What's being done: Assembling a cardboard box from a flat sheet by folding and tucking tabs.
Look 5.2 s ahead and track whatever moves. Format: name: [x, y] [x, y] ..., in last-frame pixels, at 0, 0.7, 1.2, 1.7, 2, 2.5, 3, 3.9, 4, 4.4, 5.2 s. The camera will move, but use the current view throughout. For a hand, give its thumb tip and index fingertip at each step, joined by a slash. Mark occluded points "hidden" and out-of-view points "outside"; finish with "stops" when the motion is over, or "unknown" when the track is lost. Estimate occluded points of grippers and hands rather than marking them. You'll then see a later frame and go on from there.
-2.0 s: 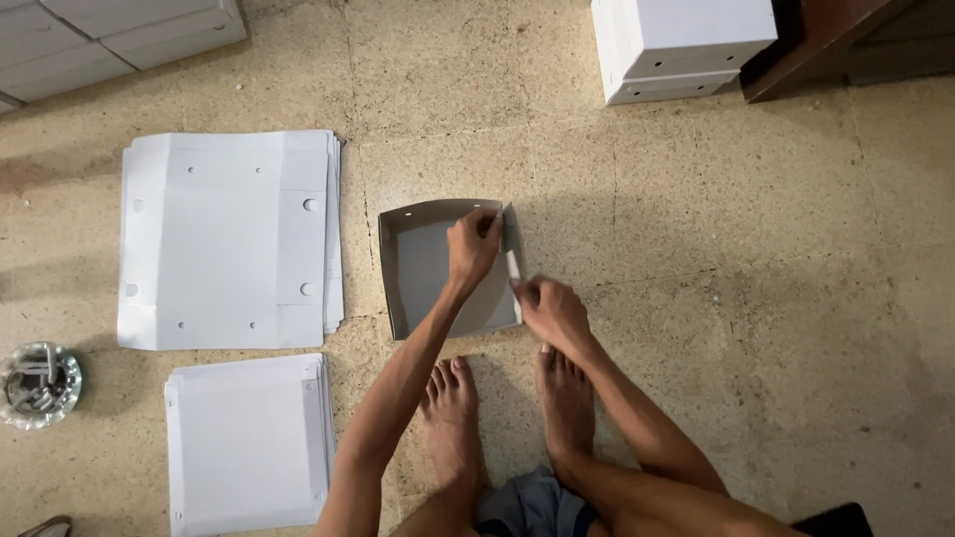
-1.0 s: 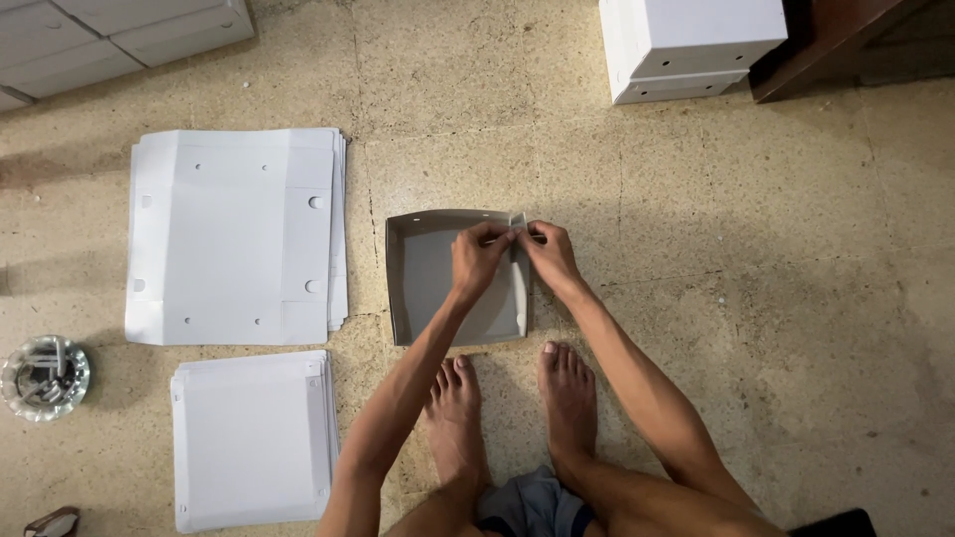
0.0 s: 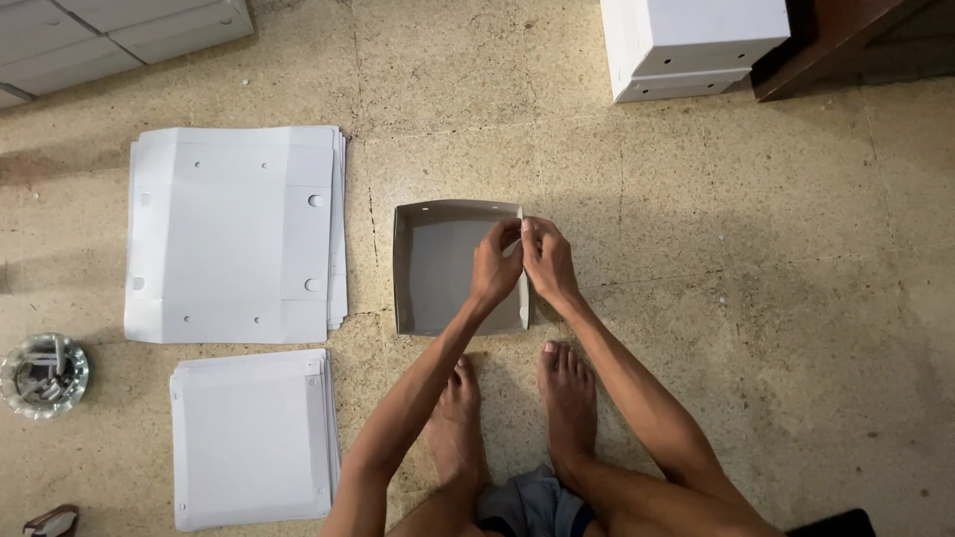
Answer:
deep open cardboard box: [460, 268] [473, 274] [493, 293] [497, 302] [498, 302] [499, 302] [499, 302] [497, 299] [493, 298] [504, 224] [482, 213]
left hand: [522, 239]/[521, 224] [423, 237]/[422, 208] [432, 244]/[443, 232] [430, 258]/[444, 245] [432, 259]/[445, 247] [432, 260]/[444, 245] [433, 260]/[446, 247] [435, 258]/[442, 240] [438, 247]/[432, 230] [430, 260]/[399, 242] [450, 291]/[428, 253]
right hand: [527, 220]/[527, 221] [520, 213]/[523, 192] [546, 242]/[533, 224] [548, 253]/[533, 236] [548, 254]/[533, 236] [549, 254]/[534, 236] [548, 256]/[533, 235] [548, 255]/[536, 232] [549, 254]/[539, 230] [572, 239]/[580, 223] [539, 274]/[550, 243]

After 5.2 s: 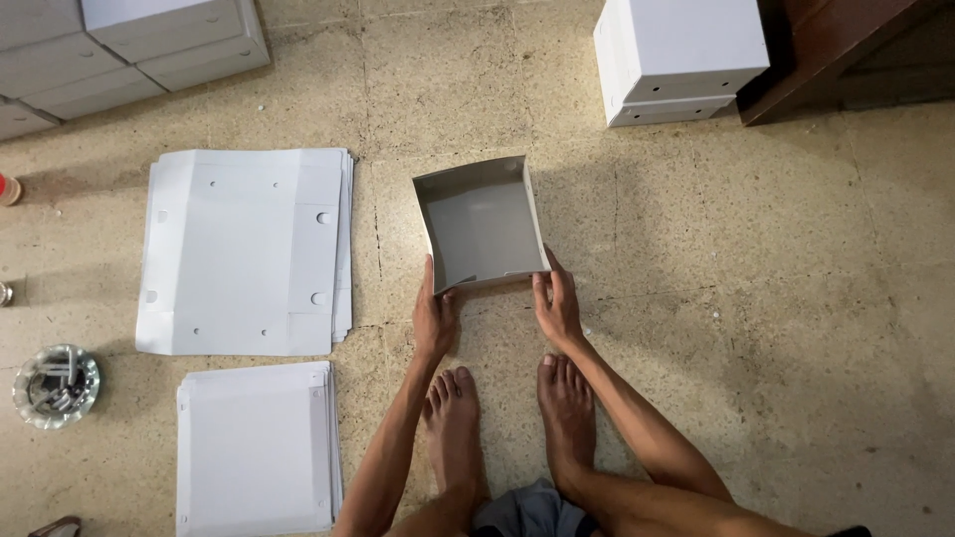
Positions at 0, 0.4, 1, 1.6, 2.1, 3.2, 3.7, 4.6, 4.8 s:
left hand: [450, 296]/[430, 260] [449, 285]/[425, 257] [410, 286]/[404, 261] [445, 291]/[420, 257] [436, 289]/[426, 261] [430, 300]/[411, 283] [312, 393]/[302, 380] [249, 443]/[211, 438] [250, 442]/[213, 437]
right hand: [535, 280]/[545, 251] [536, 281]/[545, 255] [523, 294]/[525, 280] [526, 279]/[534, 258] [526, 277]/[530, 273] [542, 286]/[542, 273] [518, 314]/[521, 301] [306, 393]/[300, 366] [308, 391]/[304, 366]

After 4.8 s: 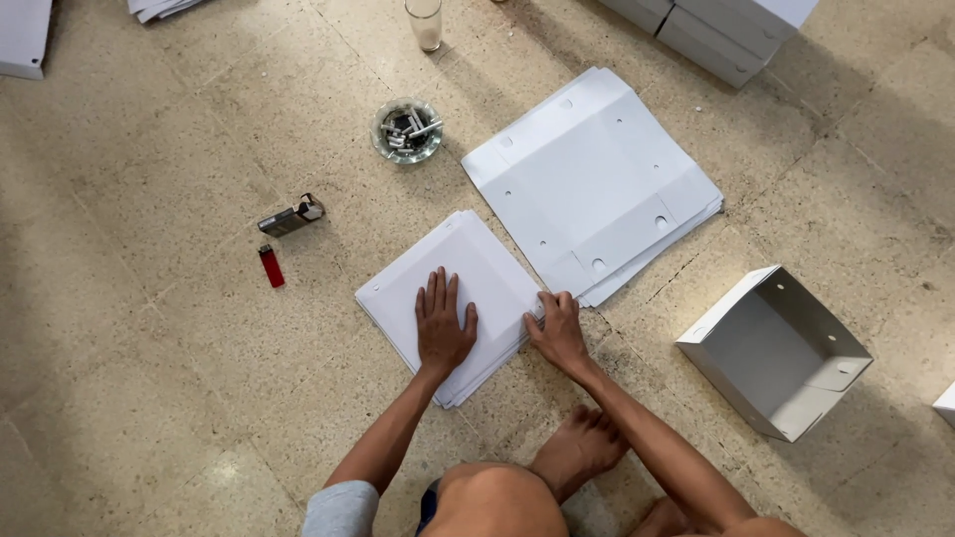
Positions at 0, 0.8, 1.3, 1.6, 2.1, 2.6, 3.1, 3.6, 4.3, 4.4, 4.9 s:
right hand: [527, 316]/[538, 297] [532, 304]/[535, 292] [537, 304]/[539, 299] stops

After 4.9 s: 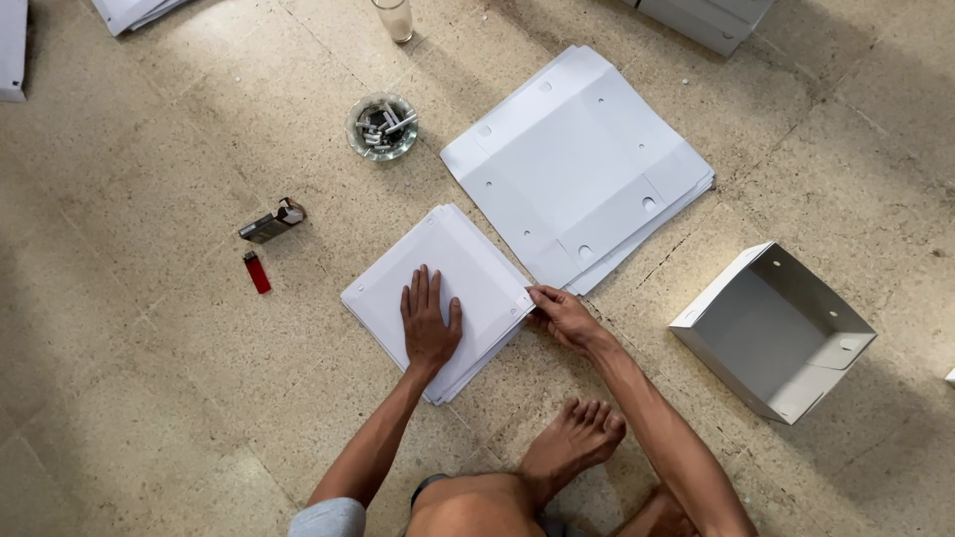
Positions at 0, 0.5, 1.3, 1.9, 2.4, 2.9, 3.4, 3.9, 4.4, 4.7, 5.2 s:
deep open cardboard box: [773, 331] [773, 331] [773, 331] [773, 331] [773, 331] [773, 331] [773, 331] [794, 313] [840, 286] stops
square cardboard lid sheet: [436, 301] [435, 304] [434, 300] [323, 245] [445, 278] [615, 323] [747, 407] [872, 503] [776, 454] [757, 432] [751, 430]
left hand: [455, 300]/[440, 273] [472, 303]/[453, 276] [507, 307]/[502, 305] [256, 254]/[254, 257] [318, 234]/[327, 240] [513, 248]/[524, 260] [644, 284]/[661, 284] [721, 341]/[719, 336] [745, 319]/[755, 305] [764, 372]/[790, 373] [840, 413]/[845, 415]
right hand: [530, 294]/[522, 290] [522, 297]/[514, 291] [517, 296]/[516, 287] [524, 299]/[522, 289] [606, 266]/[585, 259] [706, 320]/[695, 310] [838, 422]/[820, 417] outside [833, 491]/[820, 481] [816, 465]/[801, 460] [821, 459]/[794, 462]

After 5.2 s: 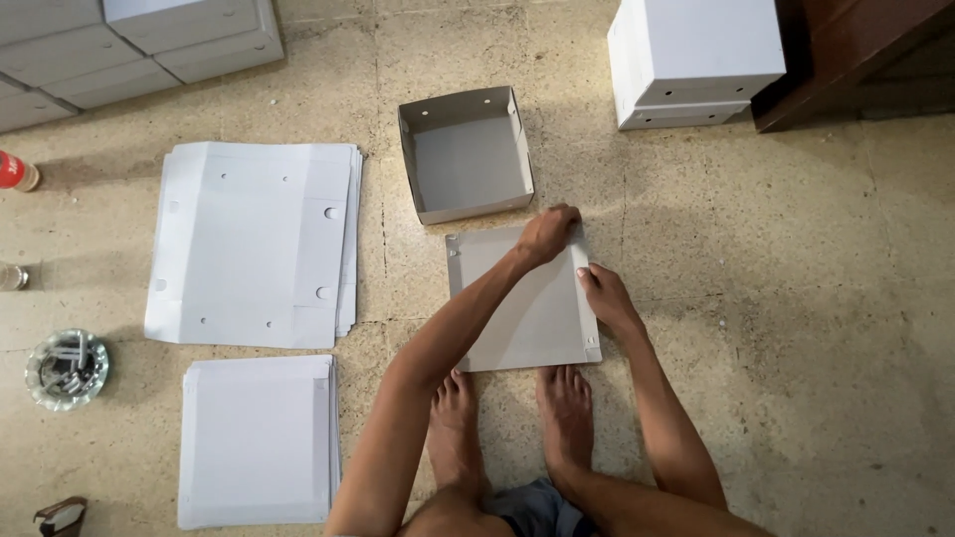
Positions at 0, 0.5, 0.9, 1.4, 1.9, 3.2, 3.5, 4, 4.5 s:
square cardboard lid sheet: [522, 298] [519, 299] [515, 299] [512, 300] [509, 298] [504, 297] stops
left hand: [571, 225]/[577, 222] [569, 239]/[574, 238] [564, 240]/[566, 235] [564, 249]/[566, 242] [564, 250]/[565, 242] [565, 254]/[565, 247] [560, 253]/[565, 245] [560, 255]/[565, 245] [580, 372]/[563, 341]
right hand: [583, 269]/[580, 284] [585, 247]/[578, 252] [580, 245]/[573, 254] [577, 240]/[571, 245] [572, 242]/[568, 245] [570, 244]/[565, 246] [573, 245]/[563, 248] [563, 246]/[561, 243] [562, 242]/[564, 245]

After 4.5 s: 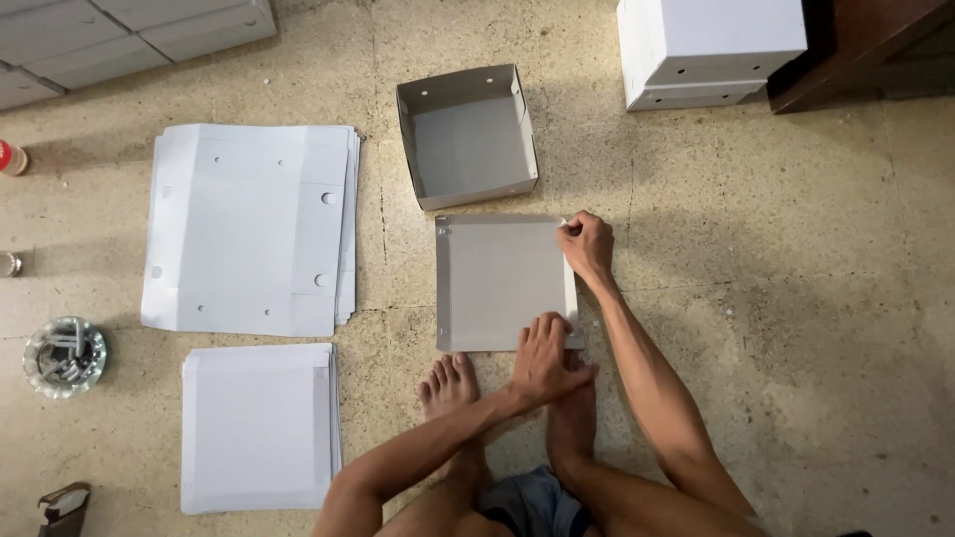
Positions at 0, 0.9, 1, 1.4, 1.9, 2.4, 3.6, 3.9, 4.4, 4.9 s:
square cardboard lid sheet: [506, 282] [498, 279] [495, 277] [494, 274] [484, 258] [477, 267] [468, 255] stops
left hand: [584, 366]/[566, 334] [564, 344]/[557, 344] [562, 342]/[553, 345] [557, 338]/[550, 340] [544, 317]/[541, 318] [542, 330]/[542, 336] [524, 308]/[523, 311] [527, 308]/[522, 309] [522, 309]/[520, 309] [517, 311]/[520, 309]
right hand: [565, 232]/[567, 235] [559, 230]/[565, 233] [560, 230]/[565, 233] [559, 227]/[564, 231] [551, 285]/[549, 291] [557, 296]/[555, 313] [538, 304]/[539, 313] [533, 303]/[534, 311] [528, 302]/[532, 313] [522, 302]/[527, 313]

